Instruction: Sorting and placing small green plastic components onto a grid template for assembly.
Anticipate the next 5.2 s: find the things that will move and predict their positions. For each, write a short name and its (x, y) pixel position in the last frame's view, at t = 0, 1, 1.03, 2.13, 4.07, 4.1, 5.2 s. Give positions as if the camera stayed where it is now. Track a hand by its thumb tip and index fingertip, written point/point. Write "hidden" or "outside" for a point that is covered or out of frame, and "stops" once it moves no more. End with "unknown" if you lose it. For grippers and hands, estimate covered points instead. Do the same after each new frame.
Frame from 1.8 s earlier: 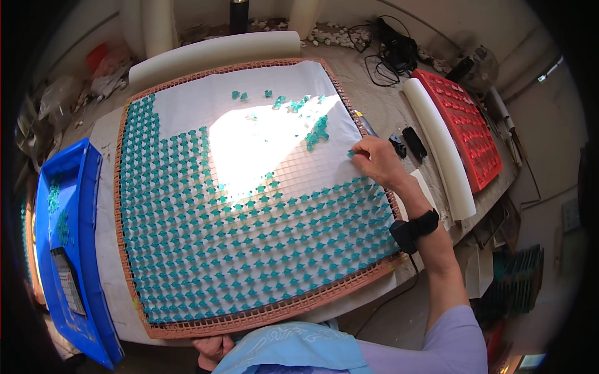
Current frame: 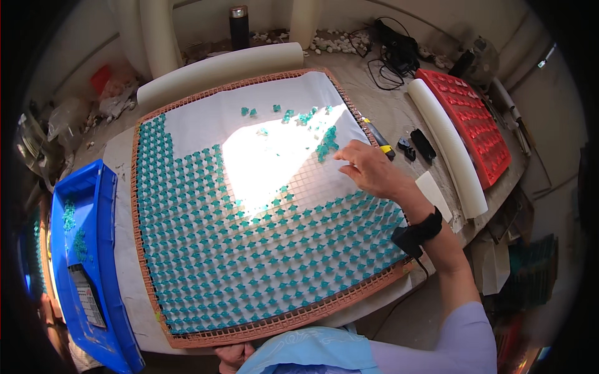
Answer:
small green plastic piece: hidden (319, 178) (319, 179) (310, 201) stops
small green plastic piece: hidden hidden hidden (322, 157) (308, 190) stops
left hand: (243, 342)/(245, 333) (253, 338)/(251, 330) stops
right hand: (343, 169)/(339, 159) (327, 179)/(327, 173) (326, 179)/(327, 173) (327, 167)/(324, 159) (314, 192)/(313, 185) (314, 192)/(312, 185) (313, 175)/(311, 170)

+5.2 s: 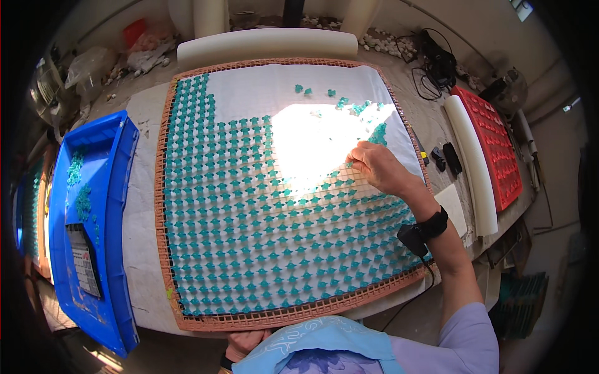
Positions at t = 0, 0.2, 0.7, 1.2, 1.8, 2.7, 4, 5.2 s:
small green plastic piece: (349, 160) (348, 166) (343, 172) stops
small green plastic piece: hidden hidden hidden hidden (364, 174) (361, 189) stops
right hand: (353, 166)/(351, 161) (351, 168)/(352, 163) (346, 172)/(349, 168) (361, 143)/(358, 127) (366, 177)/(363, 170) (364, 187)/(364, 182) (359, 174)/(360, 169) (362, 182)/(365, 178)

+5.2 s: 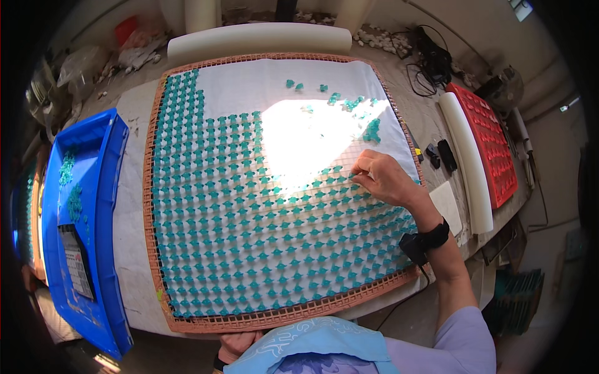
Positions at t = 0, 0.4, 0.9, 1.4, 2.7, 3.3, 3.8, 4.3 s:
small green plastic piece: hidden hidden hidden (358, 157) (360, 157) (350, 167) stops
right hand: (356, 179)/(359, 175) (355, 178)/(358, 174) (359, 140)/(355, 130) (358, 161)/(355, 155) (358, 151)/(369, 156) (355, 166)/(355, 163) (354, 166)/(353, 162) (372, 142)/(371, 135)

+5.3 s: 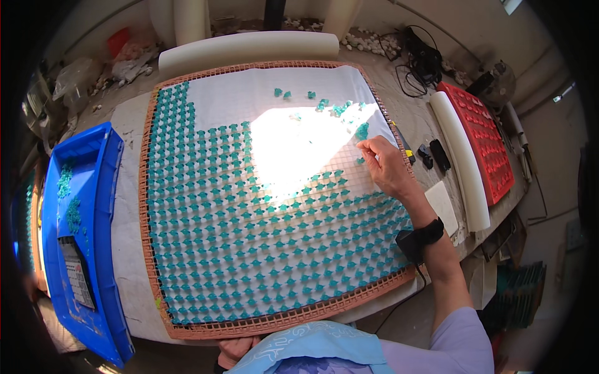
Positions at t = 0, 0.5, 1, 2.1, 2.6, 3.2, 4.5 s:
small green plastic piece: (360, 161) (357, 163) (354, 176) (355, 189) stops
small green plastic piece: hidden hidden hidden (369, 143) (365, 165) (364, 182) (365, 186)
right hand: (363, 158)/(359, 152) (355, 168)/(355, 162) (359, 176)/(360, 171) (369, 147)/(370, 140) (371, 165)/(371, 161) (371, 181)/(371, 175) (361, 143)/(368, 141)

